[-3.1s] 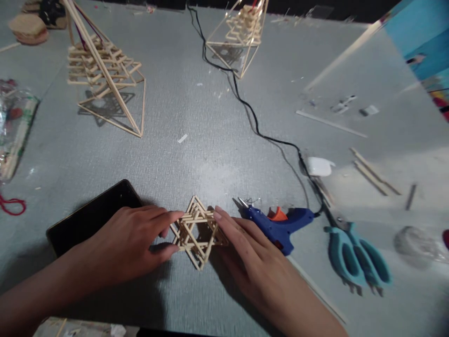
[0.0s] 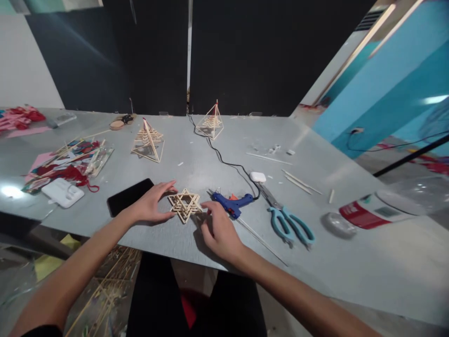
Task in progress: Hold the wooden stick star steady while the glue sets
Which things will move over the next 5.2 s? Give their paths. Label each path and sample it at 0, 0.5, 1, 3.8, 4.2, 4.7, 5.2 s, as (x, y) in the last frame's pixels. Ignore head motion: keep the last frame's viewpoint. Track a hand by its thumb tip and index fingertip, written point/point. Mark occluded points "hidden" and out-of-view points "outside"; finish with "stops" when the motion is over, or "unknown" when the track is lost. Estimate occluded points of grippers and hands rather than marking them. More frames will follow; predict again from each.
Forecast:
right hand: (207, 222)/(201, 207) (207, 225)/(203, 206) (206, 226)/(199, 207) (211, 235)/(202, 224) (209, 228)/(201, 220) (210, 229)/(200, 220) (208, 226)/(200, 219)

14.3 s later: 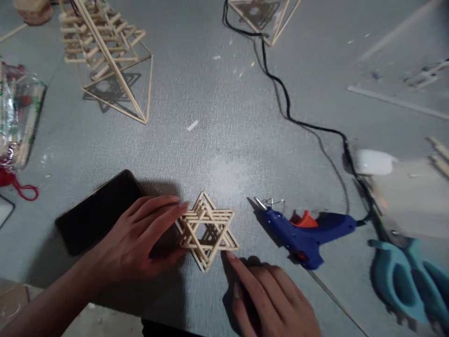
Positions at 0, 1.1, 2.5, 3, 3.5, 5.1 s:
right hand: (241, 285)/(230, 256) (240, 284)/(229, 256) (239, 285)/(228, 257) (239, 284)/(228, 256) (238, 283)/(227, 255) (247, 319)/(233, 319)

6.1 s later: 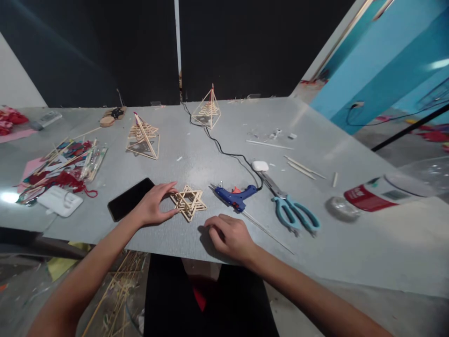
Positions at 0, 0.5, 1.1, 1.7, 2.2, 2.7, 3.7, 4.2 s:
right hand: (213, 227)/(206, 226) (213, 223)/(207, 219) (214, 220)/(209, 198) stops

